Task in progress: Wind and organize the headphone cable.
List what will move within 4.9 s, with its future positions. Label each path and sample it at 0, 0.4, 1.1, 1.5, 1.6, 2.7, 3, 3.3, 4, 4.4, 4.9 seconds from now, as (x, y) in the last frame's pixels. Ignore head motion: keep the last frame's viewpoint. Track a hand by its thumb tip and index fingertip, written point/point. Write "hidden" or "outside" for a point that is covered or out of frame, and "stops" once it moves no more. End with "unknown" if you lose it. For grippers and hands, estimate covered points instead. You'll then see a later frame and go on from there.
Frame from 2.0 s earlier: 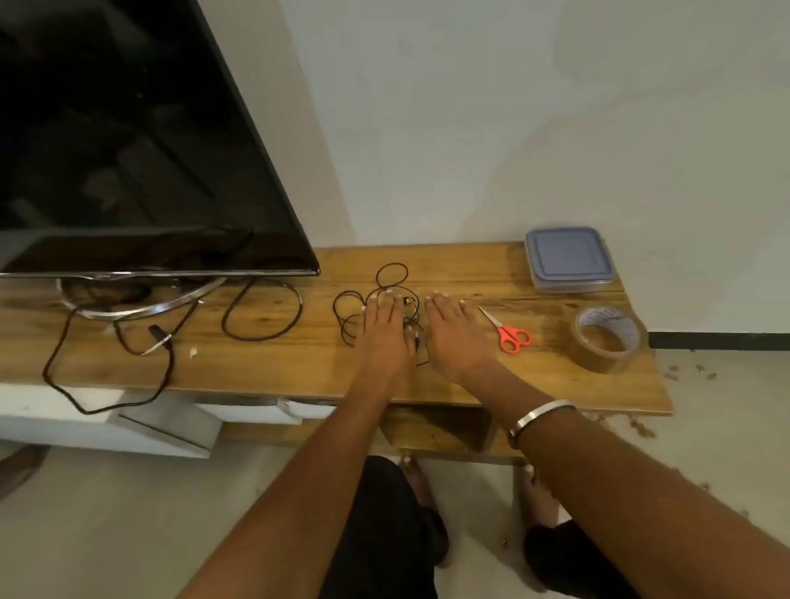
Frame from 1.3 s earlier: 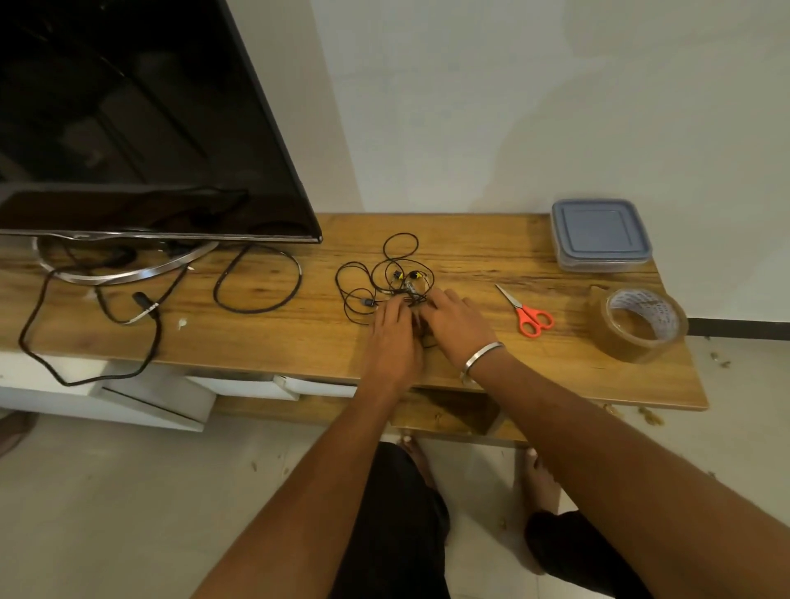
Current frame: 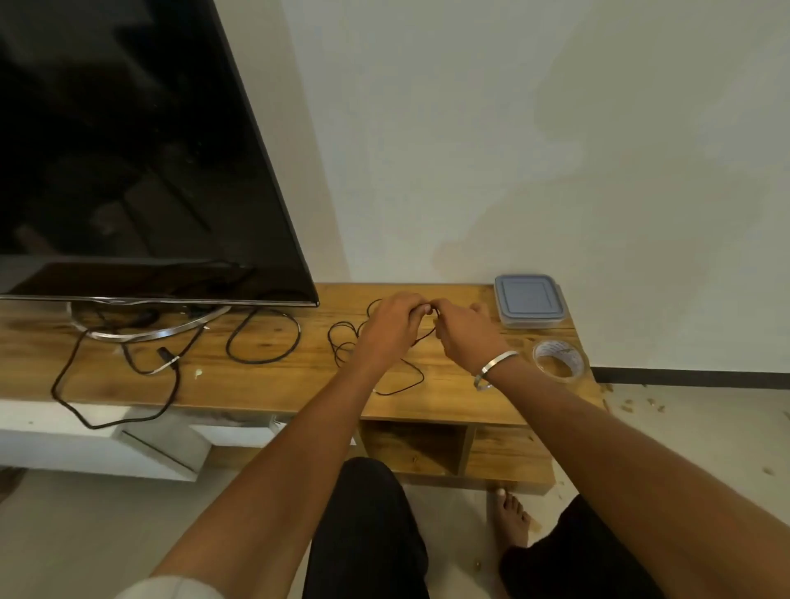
black earphones with yellow earbuds: (420, 336) (423, 305) (426, 297) (433, 301) (432, 301) (427, 289) (431, 277) (431, 279) (446, 273) stops
left hand: (425, 305)/(431, 311) (421, 302)/(424, 309) (418, 296)/(419, 306) (426, 296)/(431, 306) (423, 298)/(431, 309) (412, 290)/(415, 302) (408, 276)/(413, 289) (428, 275)/(428, 289) (424, 267)/(424, 280) (428, 271)/(429, 283) (422, 265)/(422, 279)
right hand: (440, 319)/(430, 307) (462, 298)/(455, 297) (492, 300)/(463, 288) (453, 308)/(439, 288) (438, 301)/(432, 297) (481, 289)/(456, 281) (484, 290)/(465, 275) (443, 283)/(434, 281) (478, 286)/(471, 274) (468, 269)/(453, 268) (484, 275)/(480, 265)

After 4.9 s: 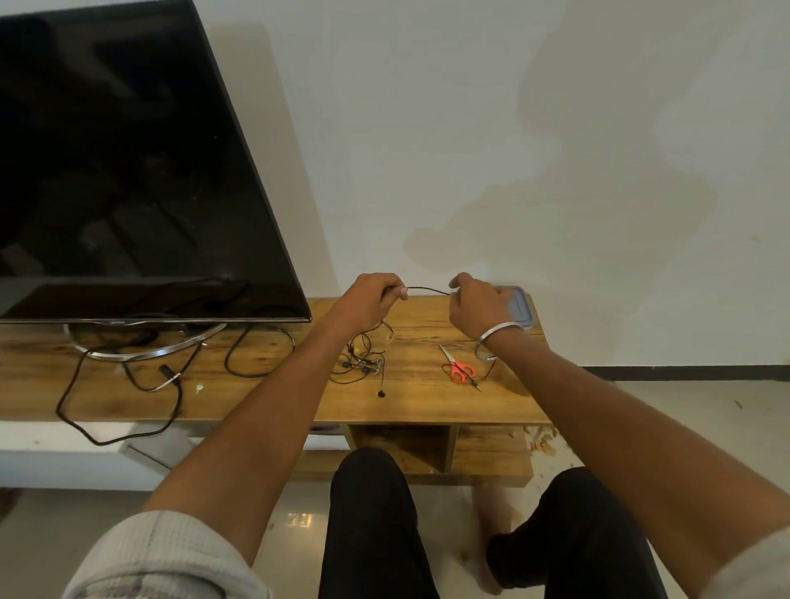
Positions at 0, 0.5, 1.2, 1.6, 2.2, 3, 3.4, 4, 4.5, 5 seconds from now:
black earphones with yellow earbuds: (425, 290) (420, 293) (421, 297) (421, 298) (424, 302) (422, 301) (425, 293) (415, 316) (411, 321) (417, 313)
left hand: (404, 287)/(405, 298) (413, 291)/(413, 302) (414, 294)/(413, 306) (415, 297)/(415, 309) (417, 299)/(414, 308) (417, 303)/(416, 312) (409, 300)/(415, 311) (399, 319)/(412, 311) (396, 299)/(399, 299) (417, 320)/(430, 306)
right hand: (458, 294)/(454, 284) (437, 286)/(426, 288) (424, 300)/(422, 289) (447, 295)/(429, 290) (440, 303)/(431, 291) (431, 296)/(422, 294) (456, 292)/(441, 287) (429, 300)/(425, 307) (420, 311)/(411, 317) (426, 305)/(415, 307)

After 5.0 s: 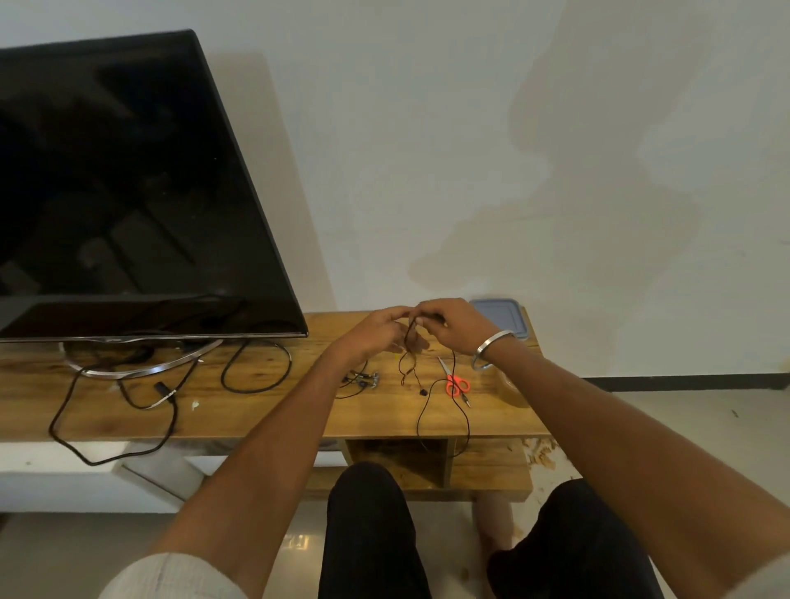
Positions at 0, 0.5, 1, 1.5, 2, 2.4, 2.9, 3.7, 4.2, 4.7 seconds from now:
black earphones with yellow earbuds: (412, 326) (417, 318) (422, 321) (425, 324) (441, 332) (429, 338) (420, 323) (424, 325) (421, 330) (424, 324)
left hand: (412, 333)/(425, 319) (417, 325)/(414, 326) (417, 344)/(419, 331) (417, 337)/(414, 335) (427, 336)/(426, 339) (424, 337)/(411, 358) (415, 326)/(419, 335) (422, 330)/(418, 324) (412, 327)/(417, 339) (409, 331)/(417, 341)
right hand: (421, 318)/(410, 320) (435, 303)/(425, 307) (443, 302)/(432, 309) (449, 305)/(438, 313) (459, 320)/(454, 321) (446, 311)/(436, 320) (433, 309)/(424, 315) (433, 319)/(428, 322) (430, 336)/(420, 319) (445, 323)/(438, 329)

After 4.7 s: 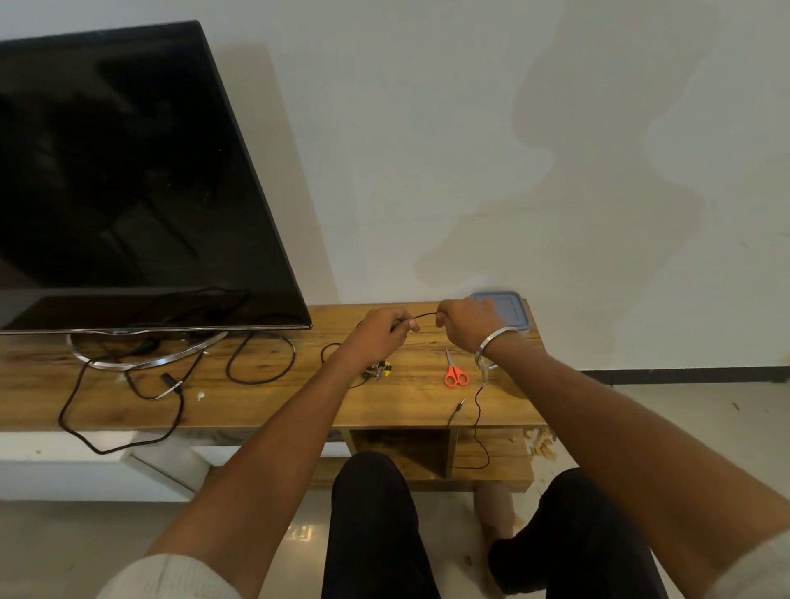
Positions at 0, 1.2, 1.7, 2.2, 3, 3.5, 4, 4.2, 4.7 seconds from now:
black earphones with yellow earbuds: (427, 315) (429, 319) (424, 315) (431, 312) (414, 339) (426, 341) (416, 356) (418, 354) (422, 354)
left hand: (412, 321)/(420, 332) (419, 319)/(423, 332) (414, 326)/(418, 341) (425, 314)/(434, 331) (414, 301)/(429, 309) (430, 322)/(438, 329) (415, 342)/(419, 349) (417, 349)/(421, 357) (428, 356)/(432, 371)
right hand: (448, 314)/(441, 320) (435, 320)/(431, 312) (444, 300)/(437, 306) (456, 311)/(444, 318) (418, 349)/(422, 368) (413, 361)/(416, 366) (424, 359)/(426, 364) (423, 353)/(426, 355) (426, 344)/(424, 345)

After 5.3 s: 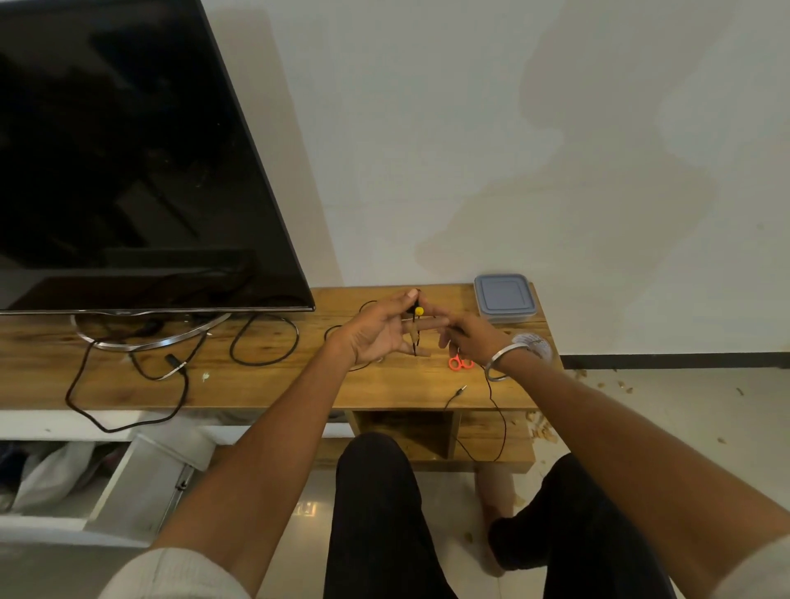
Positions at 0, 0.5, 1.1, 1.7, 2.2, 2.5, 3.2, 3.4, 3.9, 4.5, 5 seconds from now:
black earphones with yellow earbuds: (418, 327) (413, 311) (414, 325) (417, 340) (423, 358) (425, 353) (417, 308) (412, 315) (410, 322) (411, 364) (420, 362)
left hand: (424, 297)/(430, 308) (409, 280)/(424, 284) (424, 316)/(431, 325) (417, 338)/(424, 348) (433, 350)/(439, 364) (442, 332)/(452, 341) (415, 282)/(432, 284) (418, 295)/(432, 299) (419, 328)/(422, 330) (422, 353)/(428, 371) (434, 343)/(436, 364)
right hand: (446, 328)/(425, 322) (421, 339)/(413, 344) (421, 343)/(416, 357) (432, 328)/(430, 336) (437, 320)/(434, 326) (443, 322)/(434, 327) (421, 345)/(414, 356) (418, 348)/(413, 360) (425, 346)/(421, 357) (432, 333)/(431, 338) (441, 326)/(435, 330)

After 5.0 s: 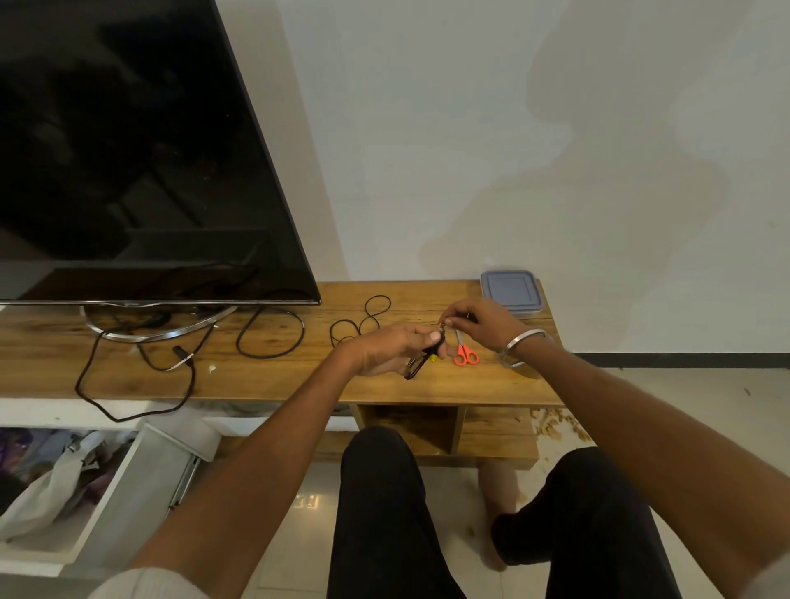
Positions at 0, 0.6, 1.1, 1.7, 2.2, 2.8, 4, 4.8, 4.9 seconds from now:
black earphones with yellow earbuds: (426, 356) (425, 306) (418, 305) (410, 307) (421, 309) (420, 317) (420, 312) (435, 302) (436, 306)
left hand: (440, 337)/(442, 358) (424, 277)/(435, 291) (419, 281)/(434, 291) (407, 286)/(424, 292) (419, 292)/(435, 299) (419, 298)/(433, 312) (404, 316)/(417, 323) (419, 307)/(421, 316) (422, 310)/(419, 315)
right hand: (447, 320)/(442, 325) (437, 332)/(428, 342) (415, 340)/(416, 334) (414, 341)/(401, 332) (410, 332)/(416, 334) (410, 322)/(424, 317) (435, 329)/(433, 322) (448, 307)/(447, 305) (450, 313)/(448, 310)

